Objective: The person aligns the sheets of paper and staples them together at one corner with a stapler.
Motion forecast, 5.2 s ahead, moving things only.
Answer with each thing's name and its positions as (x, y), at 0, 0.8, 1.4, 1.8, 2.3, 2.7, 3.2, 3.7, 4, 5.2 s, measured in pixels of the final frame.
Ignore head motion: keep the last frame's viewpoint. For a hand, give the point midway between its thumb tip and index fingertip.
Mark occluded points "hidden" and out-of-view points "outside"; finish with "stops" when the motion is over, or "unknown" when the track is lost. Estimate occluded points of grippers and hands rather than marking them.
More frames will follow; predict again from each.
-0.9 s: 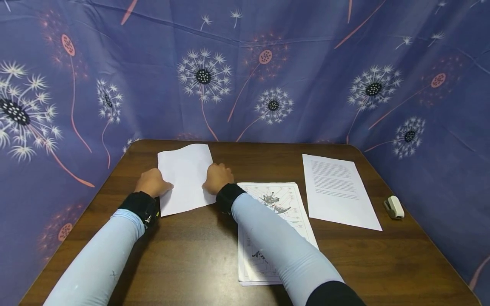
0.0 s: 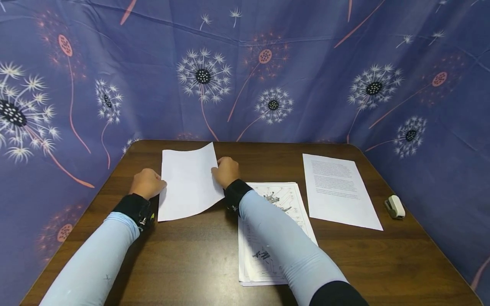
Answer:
blank white paper sheet: (188, 183) (201, 179) (230, 179) (257, 190) (281, 212) (284, 225) (289, 230) stops
left hand: (164, 185) (174, 180) (198, 178) (219, 189) (237, 207) (244, 219) (246, 224) (244, 226) (244, 228) (248, 222)
right hand: (219, 167) (235, 168) (264, 173) (292, 187) (311, 207) (312, 220) (315, 226) stops

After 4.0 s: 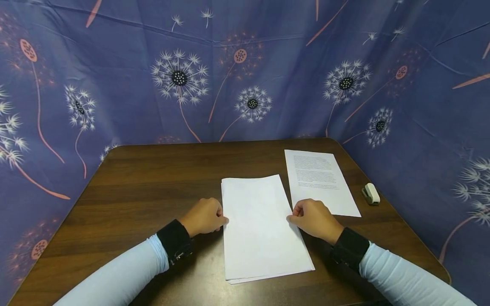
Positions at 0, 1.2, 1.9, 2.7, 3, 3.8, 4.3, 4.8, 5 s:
blank white paper sheet: (260, 224) (263, 226) (275, 234) stops
left hand: (228, 226) (232, 220) (280, 191) (300, 180) (305, 184) (310, 184) (306, 181) (299, 180) (298, 182)
right hand: (297, 221) (299, 220) (329, 193) (346, 183) (347, 184) (345, 188) (350, 182) stops

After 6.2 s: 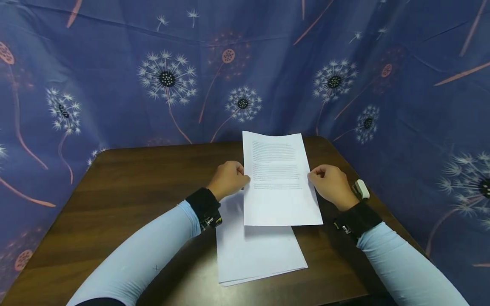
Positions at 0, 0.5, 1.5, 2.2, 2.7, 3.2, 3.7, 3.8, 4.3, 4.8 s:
white sheet with printed text: (279, 178) (261, 196) (254, 221) (254, 224) stops
left hand: (249, 179) (233, 197) (223, 226) (221, 229) (221, 231) (221, 223) (222, 217) (224, 217) stops
right hand: (318, 175) (300, 189) (291, 210) (291, 214) (291, 215) (290, 207) (284, 205) (282, 204) stops

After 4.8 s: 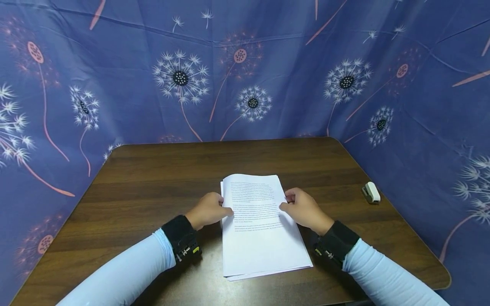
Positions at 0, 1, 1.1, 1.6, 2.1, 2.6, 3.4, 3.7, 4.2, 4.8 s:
white sheet with printed text: (260, 224) (255, 221) (255, 220) (253, 221) (251, 218) (251, 206) (246, 180) (244, 175) stops
stack of papers with a printed diagram: (260, 225) (255, 222) (255, 222) (253, 222) (251, 220) (251, 207) (246, 180) stops
left hand: (234, 212) (235, 215) (236, 213) (238, 213) (237, 206) (231, 190) (226, 175) (223, 173) (229, 180) (230, 183)
right hand: (289, 200) (284, 199) (284, 199) (284, 199) (284, 200) (281, 197) (280, 173) (280, 174) (274, 179) (273, 181)

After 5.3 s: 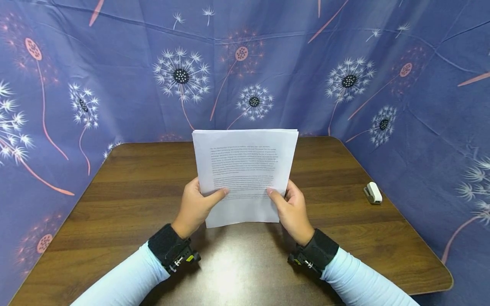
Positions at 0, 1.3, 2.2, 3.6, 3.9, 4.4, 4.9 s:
white sheet with printed text: (244, 177) (241, 231) (240, 238) stops
stack of papers with a printed diagram: (244, 177) (241, 231) (240, 238) stops
small white stapler: (373, 193) (373, 193) (373, 193) (304, 188) (279, 190) (275, 191) (272, 191)
left hand: (229, 184) (244, 180) (242, 191) (244, 191) (246, 191) (247, 188) (249, 188)
right hand: (272, 185) (265, 222) (312, 197) (305, 187) (282, 192) (278, 193) (273, 193)

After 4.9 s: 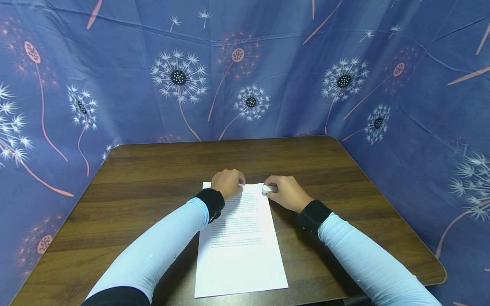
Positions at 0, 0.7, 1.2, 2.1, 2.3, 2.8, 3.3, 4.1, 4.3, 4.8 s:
right hand: (270, 192) (270, 173) (266, 172) stops

